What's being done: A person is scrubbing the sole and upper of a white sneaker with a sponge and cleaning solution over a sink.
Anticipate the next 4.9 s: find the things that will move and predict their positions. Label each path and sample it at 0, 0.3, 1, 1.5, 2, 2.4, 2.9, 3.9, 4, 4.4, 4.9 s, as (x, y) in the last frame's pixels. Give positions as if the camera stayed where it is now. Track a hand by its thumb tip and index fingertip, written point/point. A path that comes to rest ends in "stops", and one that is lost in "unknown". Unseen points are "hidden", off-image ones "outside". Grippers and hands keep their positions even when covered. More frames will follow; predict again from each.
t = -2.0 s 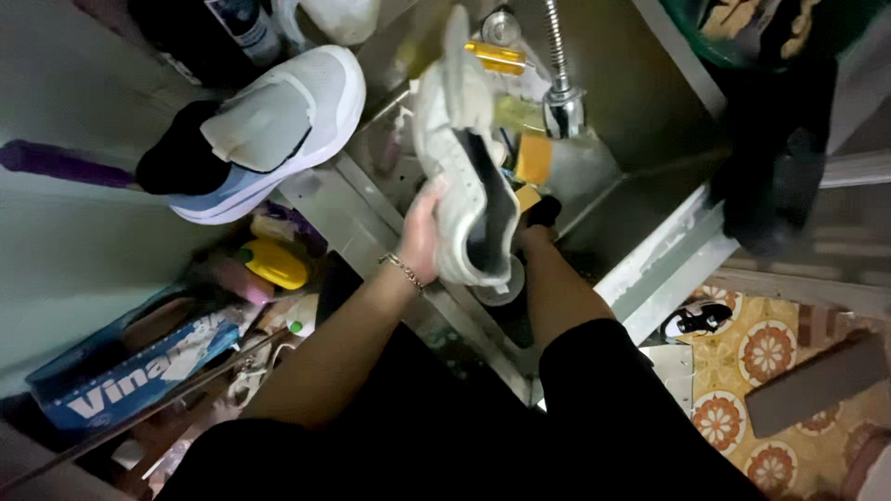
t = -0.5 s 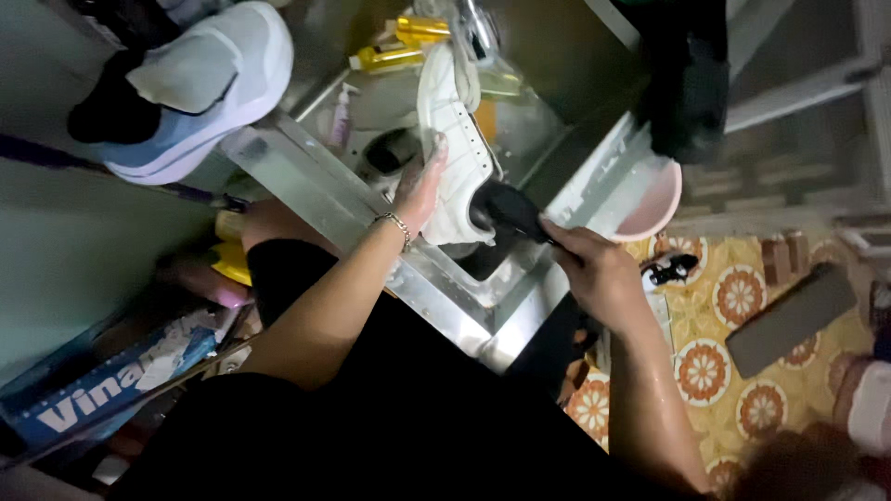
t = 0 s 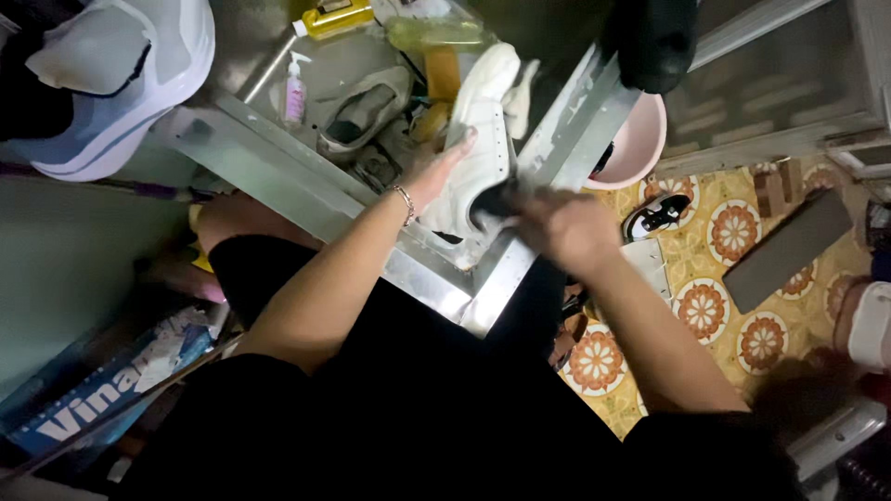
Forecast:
white laceless sneaker: (475, 150) (481, 153) (491, 159) (493, 159) (497, 161) (497, 162) (499, 160) (499, 163) (504, 165) (503, 161) (498, 161)
black scrubbing brush: (498, 203) (517, 185) (535, 177) (501, 216) (547, 163) (530, 198) (510, 216) (523, 213) (554, 177) (517, 211) (530, 198)
left hand: (488, 133)/(466, 139) (472, 146)/(479, 138) (495, 156)/(492, 149) (478, 157)/(486, 148) (479, 160)/(493, 151) (476, 162)/(489, 155) (495, 166)/(495, 159) (493, 166)/(493, 157) (494, 165)/(495, 158) (493, 164)/(497, 158) (489, 152)/(491, 153)
right hand: (522, 217)/(522, 203) (539, 197)/(541, 185) (544, 193)/(551, 186) (517, 213)/(521, 207) (546, 184)/(557, 175) (533, 194)/(540, 186) (521, 212)/(531, 203) (531, 216)/(537, 210) (554, 195)/(556, 188) (529, 210)/(542, 203) (531, 203)/(543, 198)

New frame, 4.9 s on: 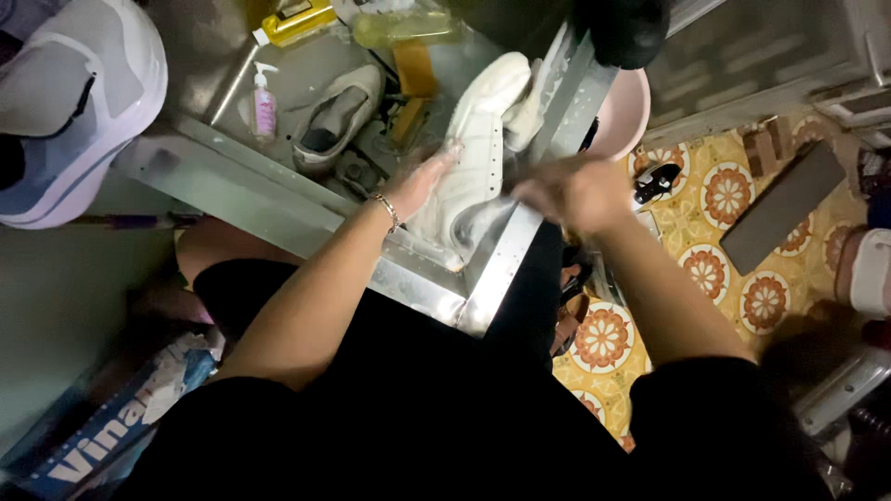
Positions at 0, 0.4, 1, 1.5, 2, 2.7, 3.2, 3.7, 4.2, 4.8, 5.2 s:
white laceless sneaker: (476, 156) (480, 159) (475, 161) (479, 161) (479, 155) (479, 156) (475, 148) (481, 154) (466, 157) (467, 162) (459, 171)
black scrubbing brush: (512, 191) (531, 160) (496, 210) (521, 173) (476, 222) (475, 223) (516, 184) (476, 253) (462, 255) (456, 250) (456, 261)
left hand: (466, 148)/(469, 147) (456, 151)/(464, 140) (462, 157)/(468, 144) (466, 149)/(467, 148) (460, 151)/(464, 145) (458, 155)/(467, 142) (446, 153)/(444, 158) (452, 181)/(445, 143) (454, 193)/(445, 161) (438, 167)/(440, 168) (435, 177)/(430, 178)
right hand: (514, 196)/(526, 189) (537, 183)/(545, 174) (507, 207)/(513, 202) (514, 191)/(523, 186) (490, 218)/(497, 210) (485, 220)/(495, 216) (521, 204)/(529, 197) (486, 256)/(482, 250) (480, 264)/(474, 255) (460, 282)/(464, 248) (480, 301)/(467, 268)

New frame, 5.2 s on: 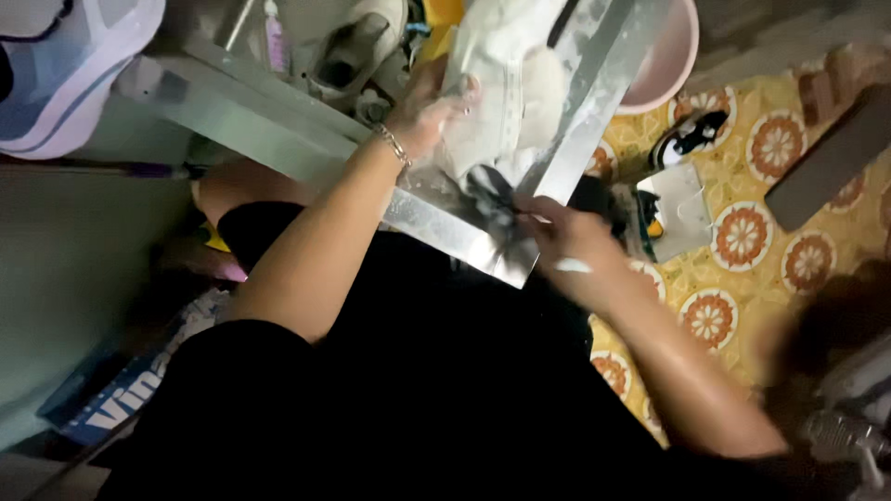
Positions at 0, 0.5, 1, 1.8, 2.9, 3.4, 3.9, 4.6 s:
white laceless sneaker: (498, 92) (501, 82) (494, 82) (496, 71) (478, 92) (489, 88) (508, 90) (469, 70)
black scrubbing brush: (496, 198) (490, 191) (496, 183) (500, 193) (513, 106) (496, 156) (499, 182) (649, 112)
left hand: (471, 100)/(465, 102) (474, 90)/(468, 92) (465, 86)/(462, 87) (467, 90)/(464, 84) (454, 67)/(467, 81) (468, 64)/(475, 55) (480, 64)/(489, 60) (403, 28)/(463, 25)
right hand: (523, 241)/(507, 207) (515, 209)/(506, 200) (518, 201)/(514, 201) (528, 213)/(512, 205) (525, 133)/(516, 141) (560, 182)/(521, 138) (519, 209)/(507, 185) (609, 169)/(607, 179)

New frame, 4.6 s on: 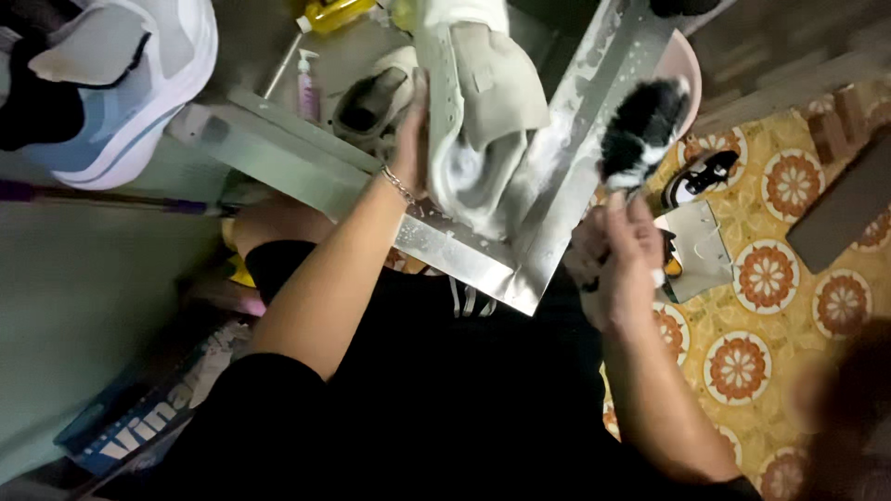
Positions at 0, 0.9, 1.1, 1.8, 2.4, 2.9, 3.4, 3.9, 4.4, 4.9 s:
white laceless sneaker: (476, 111) (507, 145) (490, 173) (447, 188) (343, 153) (378, 186) (437, 208) stops
black scrubbing brush: (639, 142) (587, 165) (594, 165) (504, 63) (500, 117) (496, 157) (488, 228) (474, 225) (497, 184) (487, 226)
left hand: (417, 75)/(471, 74) (449, 142)/(466, 108) (404, 90)/(394, 44) (425, 214)/(424, 125) (331, 186)/(289, 156) (376, 215)/(346, 153) (432, 254)/(418, 170) (423, 254)/(413, 170) (416, 254)/(413, 169) (414, 253)/(417, 172)
right hand: (605, 194)/(604, 204) (536, 228)/(562, 193) (548, 234)/(567, 197) (516, 161)/(508, 107) (465, 176)/(457, 168) (532, 182)/(518, 155) (505, 230)/(504, 226) (498, 245)/(497, 232) (522, 221)/(523, 211) (511, 242)/(513, 241)

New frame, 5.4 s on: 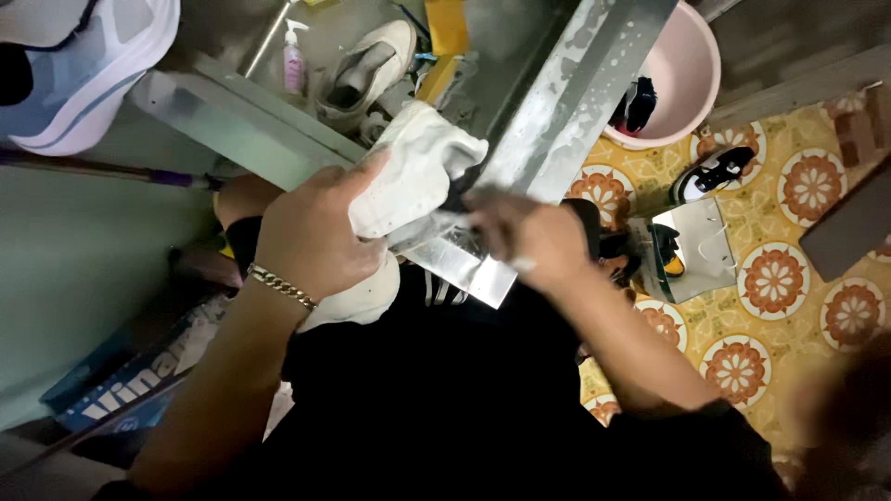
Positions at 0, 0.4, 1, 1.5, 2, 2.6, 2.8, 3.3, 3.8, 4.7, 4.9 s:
white laceless sneaker: (397, 195) (398, 193) (399, 198) (399, 198) (407, 198) (402, 203) (401, 199) (408, 233) (373, 119) (495, 100) (495, 93)
black scrubbing brush: (459, 196) (423, 226) (467, 190) (454, 217) (447, 224) (466, 201) (496, 189) (517, 91) (449, 252) (456, 214) (454, 202)
left hand: (373, 242)/(383, 156) (372, 244)/(383, 157) (376, 235)/(381, 161) (374, 236)/(387, 160) (379, 238)/(389, 162) (381, 235)/(381, 161) (381, 231)/(375, 160) (369, 256)/(386, 203) (380, 171)/(402, 161) (459, 132)/(447, 76) (449, 130)/(441, 80)
right hand: (476, 224)/(478, 221) (450, 234)/(458, 239) (478, 221)/(481, 218) (479, 234)/(482, 239) (476, 245)/(481, 241) (493, 228)/(493, 224) (513, 218)/(518, 217) (500, 149)/(508, 138) (435, 196)/(423, 204) (470, 225)/(472, 214) (463, 217)/(467, 211)

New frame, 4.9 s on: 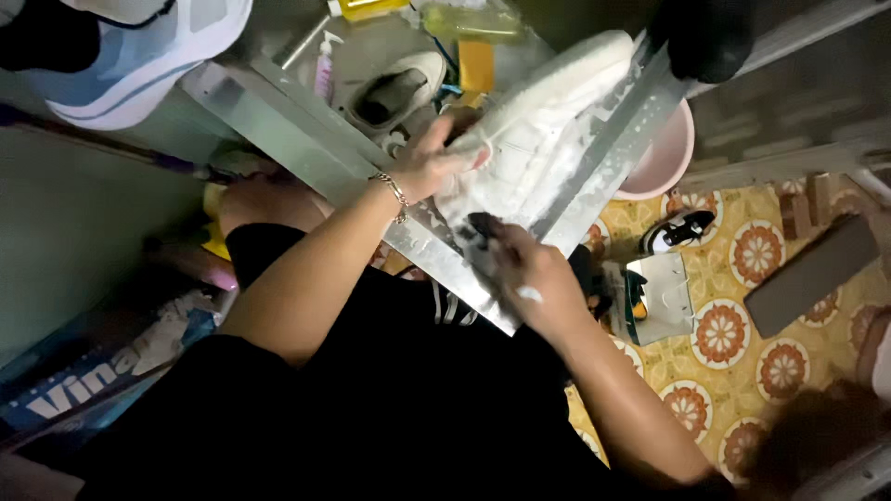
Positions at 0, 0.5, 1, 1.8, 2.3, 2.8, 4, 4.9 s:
white laceless sneaker: (532, 139) (527, 147) (527, 145) (500, 130) (503, 122) (470, 237) (443, 225) (450, 236)
black scrubbing brush: (486, 234) (485, 251) (479, 230) (488, 207) (529, 151) (484, 231) (421, 230) (508, 223)
left hand: (485, 166)/(482, 120) (484, 164)/(490, 130) (482, 157)/(488, 141) (465, 126)/(470, 146) (469, 119)/(475, 122) (386, 222)/(436, 168) (416, 274)/(405, 194) (408, 284)/(403, 196)
right hand: (495, 248)/(495, 243) (511, 280)/(506, 265) (486, 254)/(501, 257) (525, 174)/(513, 189) (540, 203)/(552, 194) (521, 258)/(549, 256) (453, 239)/(459, 242) (549, 241)/(538, 226)

